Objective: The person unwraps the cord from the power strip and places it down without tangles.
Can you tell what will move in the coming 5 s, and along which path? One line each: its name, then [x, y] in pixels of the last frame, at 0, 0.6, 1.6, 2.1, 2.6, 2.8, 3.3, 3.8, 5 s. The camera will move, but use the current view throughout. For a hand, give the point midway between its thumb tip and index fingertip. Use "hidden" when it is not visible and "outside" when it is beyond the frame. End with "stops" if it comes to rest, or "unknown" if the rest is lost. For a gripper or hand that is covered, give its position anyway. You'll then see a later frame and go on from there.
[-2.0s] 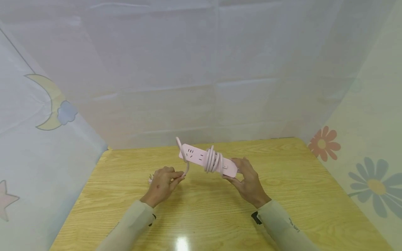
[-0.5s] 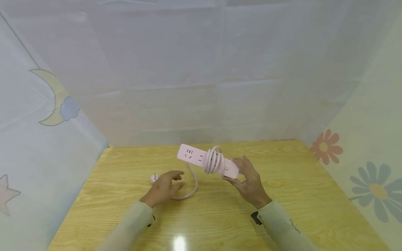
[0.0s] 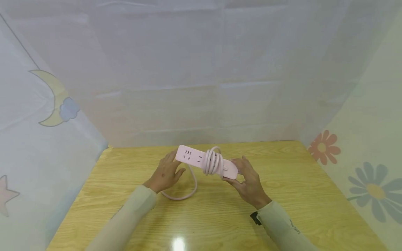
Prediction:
left hand: [190, 163] [192, 168] [187, 164] [183, 163] [182, 161] [182, 160] stops

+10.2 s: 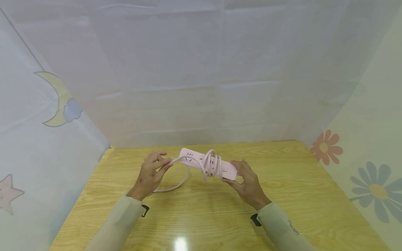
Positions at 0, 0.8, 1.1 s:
left hand: [176, 165] [176, 171] [176, 173]

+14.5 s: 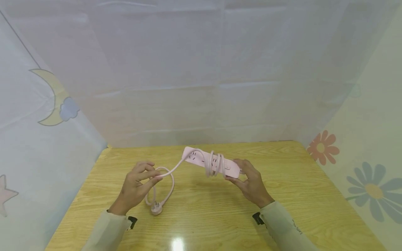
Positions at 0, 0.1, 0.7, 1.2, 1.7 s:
left hand: [164, 180] [165, 182] [167, 187] [170, 188] [175, 181]

